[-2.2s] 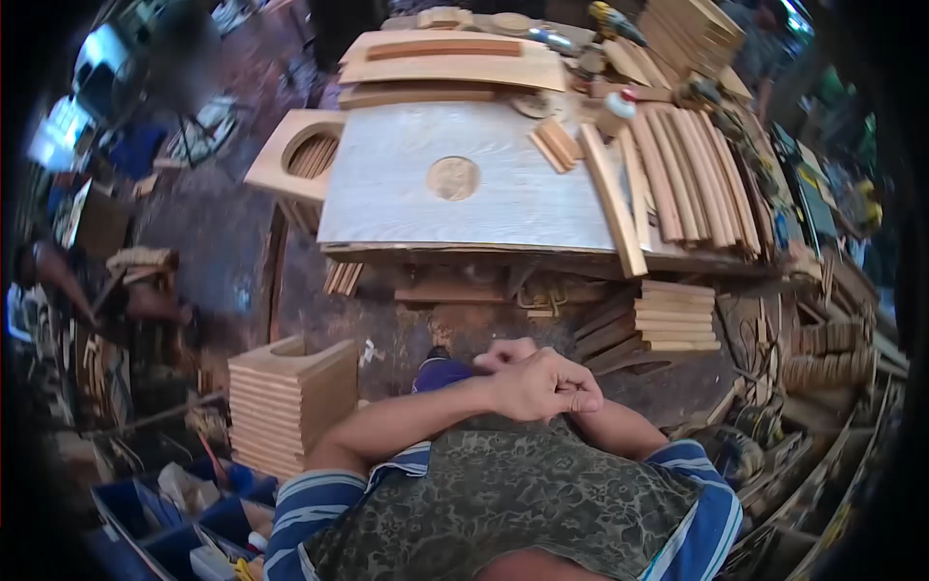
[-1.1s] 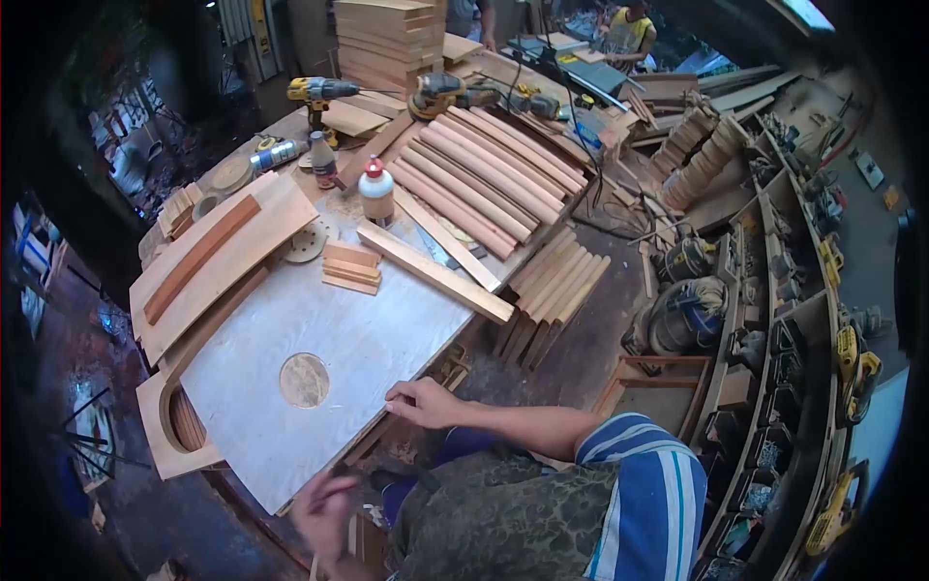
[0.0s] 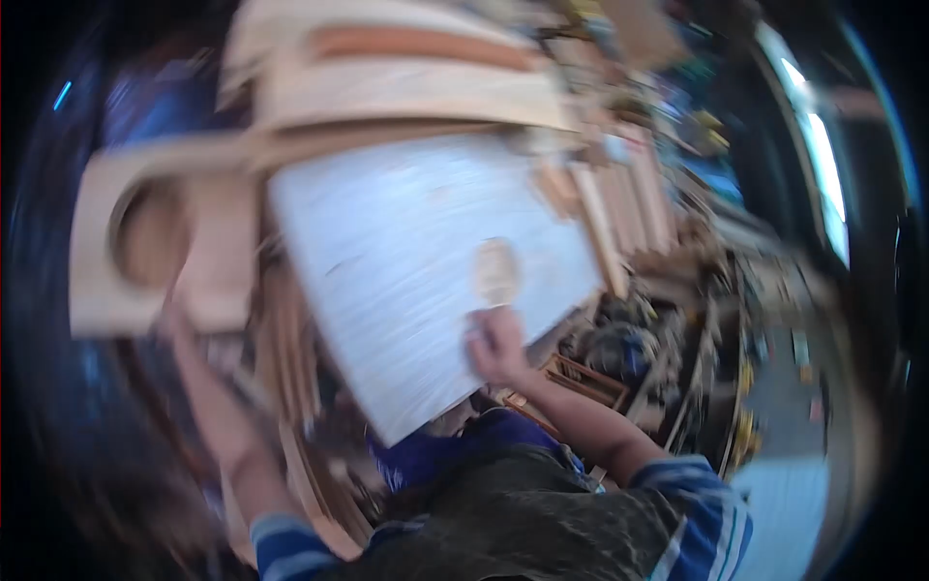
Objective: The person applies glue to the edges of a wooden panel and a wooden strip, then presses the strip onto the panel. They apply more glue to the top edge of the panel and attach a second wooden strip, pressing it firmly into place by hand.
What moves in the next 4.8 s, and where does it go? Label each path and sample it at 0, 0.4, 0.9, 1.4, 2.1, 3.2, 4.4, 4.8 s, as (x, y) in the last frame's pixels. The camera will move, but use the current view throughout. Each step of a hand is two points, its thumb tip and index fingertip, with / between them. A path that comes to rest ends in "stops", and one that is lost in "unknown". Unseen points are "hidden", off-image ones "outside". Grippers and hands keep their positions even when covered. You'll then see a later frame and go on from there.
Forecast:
wooden panel with arch cutout: (123, 218) (170, 164) hidden (839, 403) (828, 278) (670, 122) (774, 255) (756, 233)
left hand: (173, 279)/(182, 287) (154, 291)/(152, 326) (147, 381)/(139, 412) outside (596, 354)/(606, 401) unknown
right hand: (475, 333)/(477, 317) (479, 335)/(485, 320) (485, 342)/(491, 327) (685, 346)/(694, 325) (768, 279)/(757, 229) (720, 264)/(700, 215) (702, 254)/(694, 225) (699, 259)/(692, 233)

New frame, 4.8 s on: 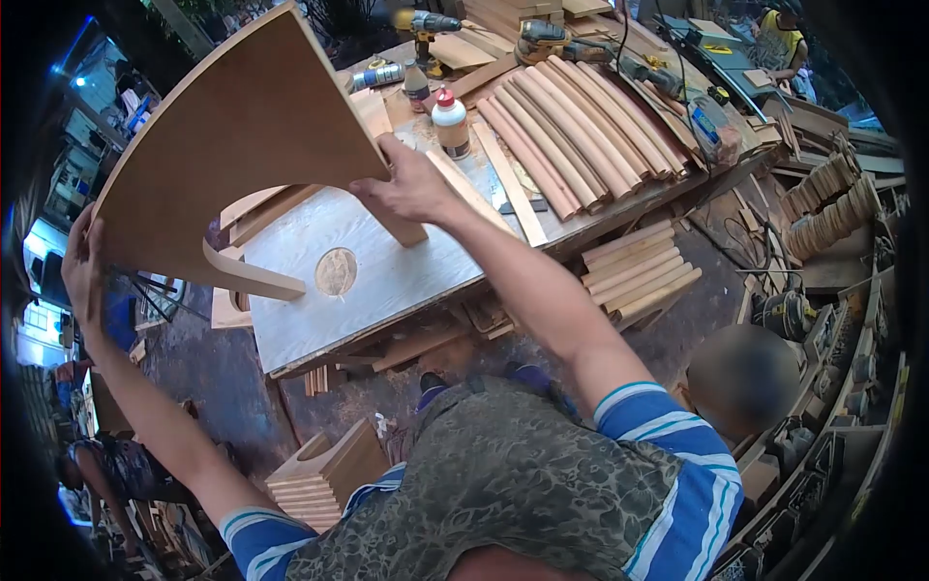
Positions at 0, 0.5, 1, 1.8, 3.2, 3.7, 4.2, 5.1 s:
wooden panel with arch cutout: (232, 153) (204, 183) (228, 199) (198, 162) (174, 166) (176, 164) (159, 173) (190, 156)
left hand: (96, 224)/(90, 208) (87, 312)/(71, 301) (80, 350)/(72, 331) (87, 280)/(85, 258) (92, 252)/(91, 256) (93, 256)/(92, 254) (76, 223)/(62, 213) (153, 135)/(129, 136)
right hand: (352, 185)/(371, 158) (334, 195)/(333, 158) (418, 146)/(417, 140) (255, 106)/(275, 99) (252, 98)/(271, 90) (253, 101)/(274, 93) stops

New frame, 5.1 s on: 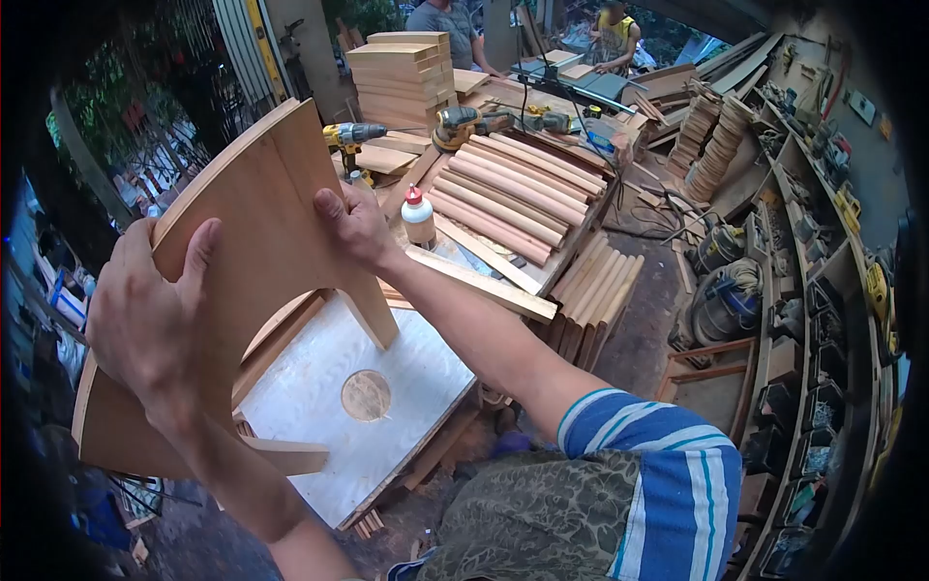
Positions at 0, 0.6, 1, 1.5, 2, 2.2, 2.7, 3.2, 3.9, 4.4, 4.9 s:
wooden panel with arch cutout: (239, 269) (243, 270) (240, 273) (242, 271) (240, 272) (241, 273) (241, 273) (241, 275) (246, 276) (200, 295) (194, 301)
right hand: (322, 196)/(307, 204) (323, 198)/(307, 202) (324, 197)/(306, 199) (325, 198)/(307, 203) (324, 198)/(305, 200) (324, 198)/(306, 200) (324, 200)/(305, 196) (327, 198)/(308, 201) (330, 202)/(310, 202) (385, 204)/(373, 216) (433, 212)/(400, 224)

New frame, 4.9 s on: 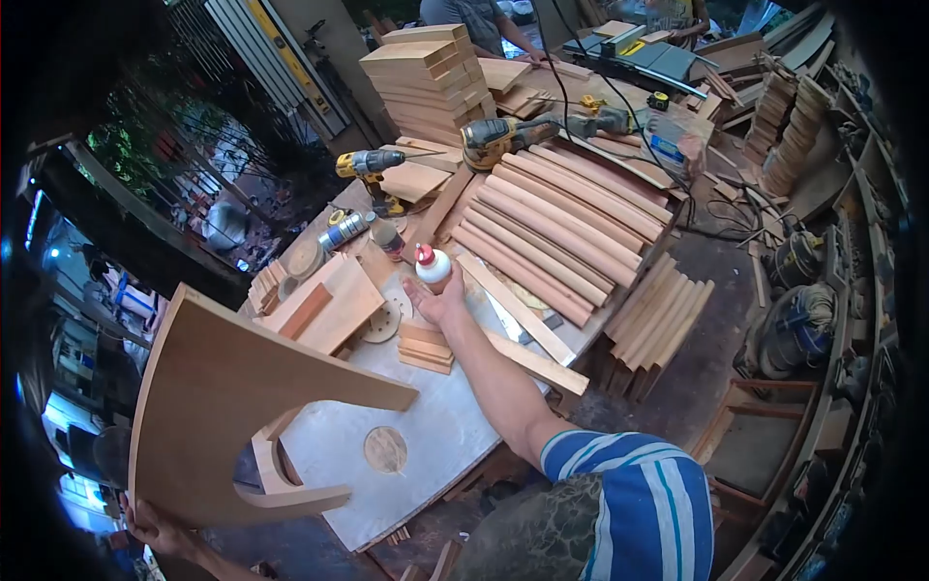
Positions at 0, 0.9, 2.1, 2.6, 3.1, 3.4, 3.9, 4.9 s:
wooden panel with arch cutout: (211, 392) (196, 470) (186, 555) (186, 554) (188, 556) (194, 565) outside outside
wood glue bottle with red cap: (434, 269) (265, 355) hidden hidden hidden hidden hidden outside
left hand: (139, 500)/(128, 499) (152, 527)/(134, 514) (171, 552)/(153, 528) (170, 551)/(151, 524) (175, 552)/(154, 531) (188, 564)/(166, 545) outside outside
right hand: (455, 262)/(421, 274) (215, 335)/(250, 243) unknown

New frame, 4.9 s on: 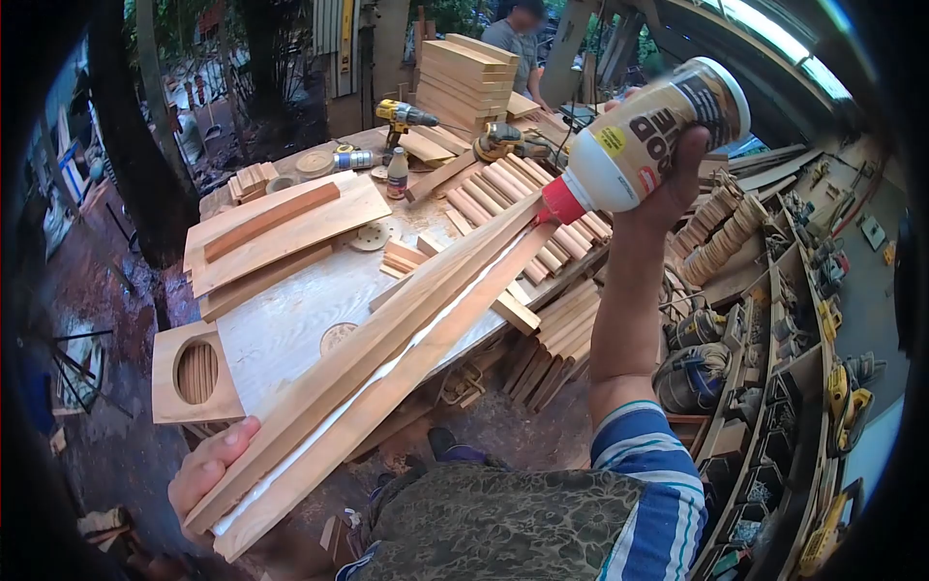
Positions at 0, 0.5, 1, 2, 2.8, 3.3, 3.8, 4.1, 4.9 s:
wooden panel with arch cutout: (385, 356) (402, 346) (386, 328) (251, 210) (221, 219) (232, 217) (326, 242) (392, 353) (514, 421)
wood glue bottle with red cap: (646, 141) (649, 119) (651, 120) (491, 175) (444, 202) stops
thin flat wooden strip: (517, 293) (517, 293) (517, 293) (517, 293) (517, 293) (491, 241) (631, 255) (702, 344) (758, 345)
left hand: (285, 515)/(202, 453) (270, 494)/(212, 459) (232, 486)/(178, 444) (95, 345)/(95, 320) (67, 320)/(80, 298) (75, 335)/(80, 311) (156, 394)/(133, 365) (279, 491)/(214, 458) (426, 564)/(398, 546)
right hand: (715, 145)/(657, 86) (695, 122)/(647, 76) (691, 111)/(648, 74) (500, 172)/(481, 163) (472, 222)/(464, 227) (511, 277)/(511, 270) (606, 282)/(598, 273) (656, 357)/(657, 336) (697, 324)/(709, 289)

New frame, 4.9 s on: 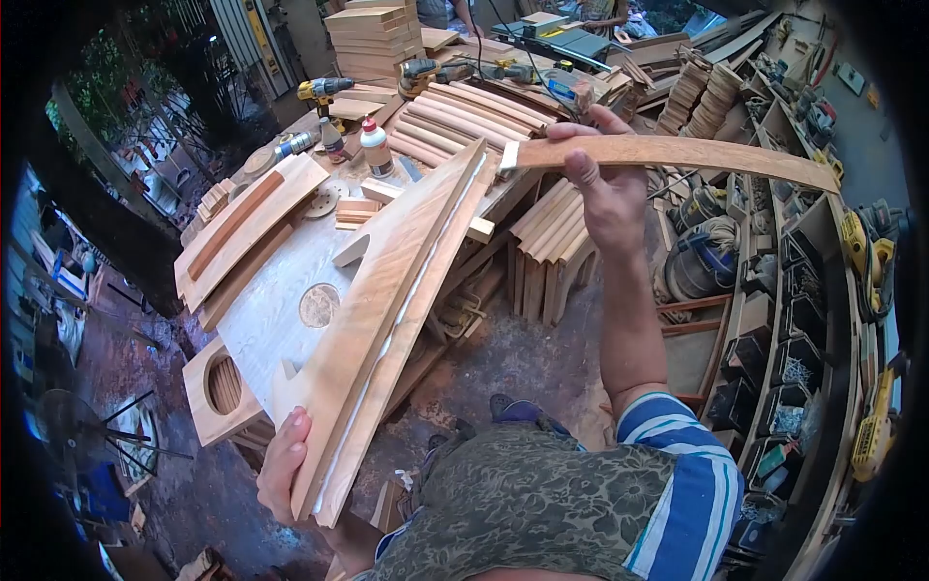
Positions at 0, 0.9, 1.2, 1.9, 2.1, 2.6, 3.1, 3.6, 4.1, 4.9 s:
wooden panel with arch cutout: (385, 305) (384, 323) (372, 327) (363, 318) (370, 318) (390, 300) (383, 298) (391, 288) (385, 288) (333, 323)
thin flat wooden strip: (675, 151) (660, 117) (650, 132) (656, 268) (632, 361) (668, 377) (629, 419) (628, 427) (610, 429) (649, 134)
left hand: (315, 461)/(295, 444) (329, 466)/(308, 449) (343, 453)/(300, 439) (381, 398)/(328, 376) (409, 386)/(350, 357) (430, 376)/(375, 337) (425, 374)/(370, 334) (426, 368)/(376, 325) (417, 368)/(369, 328) (334, 398)/(281, 374)
right hand: (573, 148)/(590, 112) (536, 146)/(555, 118) (507, 173)/(532, 133) (433, 340)/(499, 226) (436, 414)/(508, 267) (456, 398)/(558, 270) (432, 469)/(546, 305) (442, 482)/(558, 315) (435, 475)/(543, 315) (476, 178)/(519, 132)

